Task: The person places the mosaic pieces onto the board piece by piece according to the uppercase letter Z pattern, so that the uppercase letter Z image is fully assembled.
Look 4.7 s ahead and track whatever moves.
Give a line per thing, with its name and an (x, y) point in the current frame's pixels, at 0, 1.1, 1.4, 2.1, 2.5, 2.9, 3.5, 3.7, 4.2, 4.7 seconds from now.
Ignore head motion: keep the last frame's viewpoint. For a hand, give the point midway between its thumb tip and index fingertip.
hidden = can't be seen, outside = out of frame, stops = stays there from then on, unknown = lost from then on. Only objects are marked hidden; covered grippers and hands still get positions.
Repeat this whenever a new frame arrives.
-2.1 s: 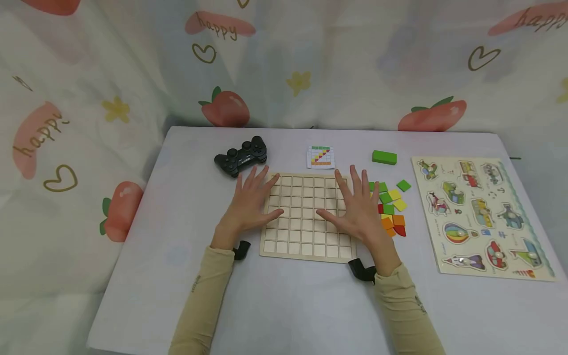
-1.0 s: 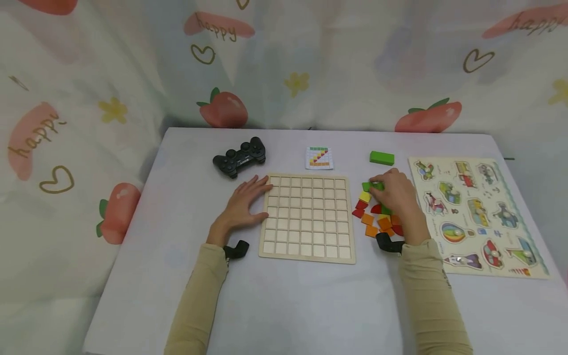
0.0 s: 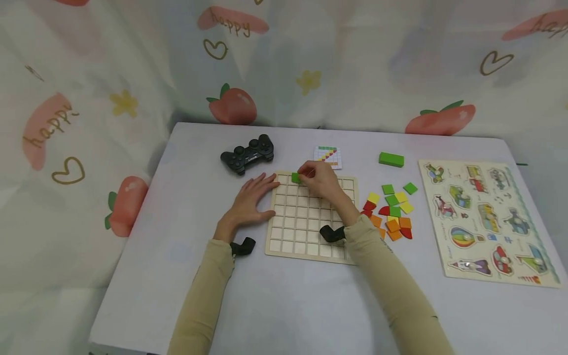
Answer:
green square tile: (388, 189) (388, 189) (388, 189) (382, 184) (320, 178) (302, 180) stops
green square tile: (410, 188) (410, 188) (410, 188) (410, 188) (410, 188) (410, 188) (410, 188) (410, 188) (410, 188) (371, 172)
right hand: (309, 176) (379, 176) (396, 186) (393, 181) (334, 176) (315, 179) (385, 168) (411, 174) (420, 188) (383, 170)

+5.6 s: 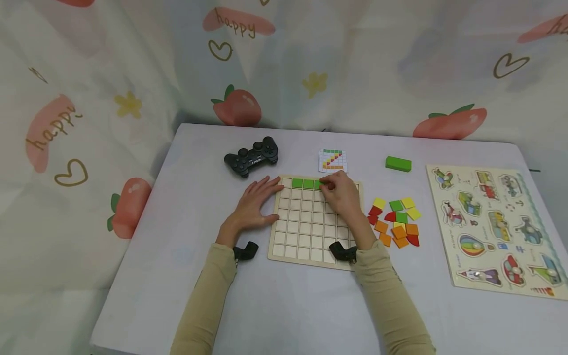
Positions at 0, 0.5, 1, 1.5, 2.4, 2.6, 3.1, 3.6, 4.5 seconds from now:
green square tile: (396, 205) (396, 205) (396, 205) (394, 199) (346, 181) (332, 186) stops
green square tile: (401, 217) (401, 217) (401, 217) (401, 217) (401, 217) (401, 217) (401, 217) (401, 217) (391, 190)
right hand: (330, 184) (358, 172) (406, 200) (404, 198) (359, 178) (346, 182) (345, 184) unknown

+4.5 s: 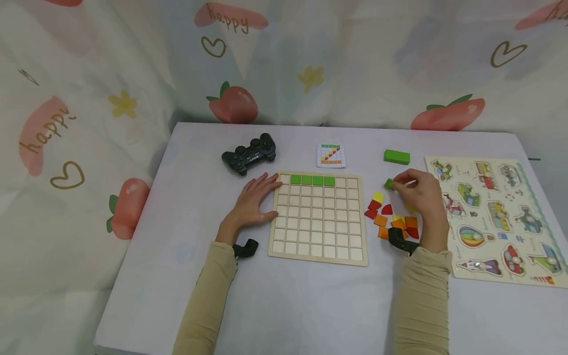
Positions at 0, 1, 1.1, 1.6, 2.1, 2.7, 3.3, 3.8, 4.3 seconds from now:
green square tile: (390, 184) (341, 182) stops
yellow square tile: (408, 195) (408, 195) (408, 195) (408, 195) (409, 193) (346, 187) (329, 191) stops
right hand: (399, 182) (361, 176) (375, 174) (418, 192) (416, 194) (357, 188) (341, 194) (379, 195) (390, 197)

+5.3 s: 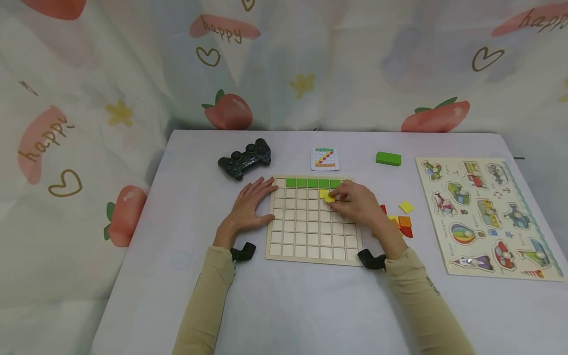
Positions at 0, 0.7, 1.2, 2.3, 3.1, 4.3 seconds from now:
yellow square tile: (329, 198) (312, 204) stops
yellow square tile: (406, 207) (406, 207) (406, 207) (347, 194) (302, 213) (301, 214)
right hand: (340, 201) (325, 205) (403, 202) (360, 197) (312, 215) (365, 196)

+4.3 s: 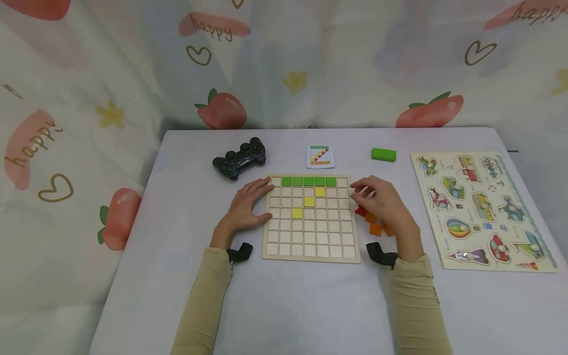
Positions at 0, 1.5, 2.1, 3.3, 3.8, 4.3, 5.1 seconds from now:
yellow square tile: hidden (357, 196) (286, 223) stops
red quarter-circle tile: (364, 203) (364, 203) (364, 203) hidden (364, 203) (339, 191) (332, 191)
right hand: (361, 194) (363, 198) (296, 226) (355, 196) (373, 202) (348, 189) (342, 191)

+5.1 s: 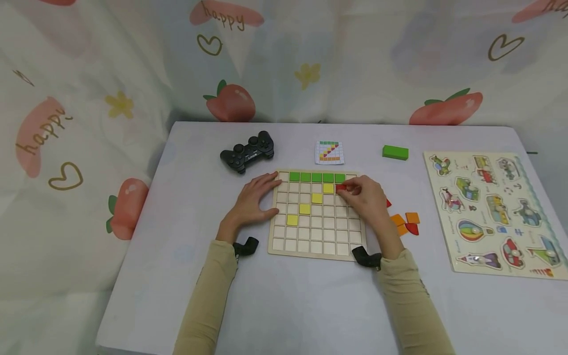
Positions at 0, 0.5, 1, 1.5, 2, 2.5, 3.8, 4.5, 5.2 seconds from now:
red quarter-circle tile: (389, 203) (384, 202) (380, 202) (371, 192) (331, 198) stops
red quarter-circle tile: (370, 211) (370, 211) (370, 211) (370, 211) (370, 211) (370, 211) (370, 211) (369, 209) (345, 203)
right hand: (351, 189) (383, 192) (390, 202) (377, 192) (342, 196) (341, 201) (371, 196) (376, 211) (351, 202)

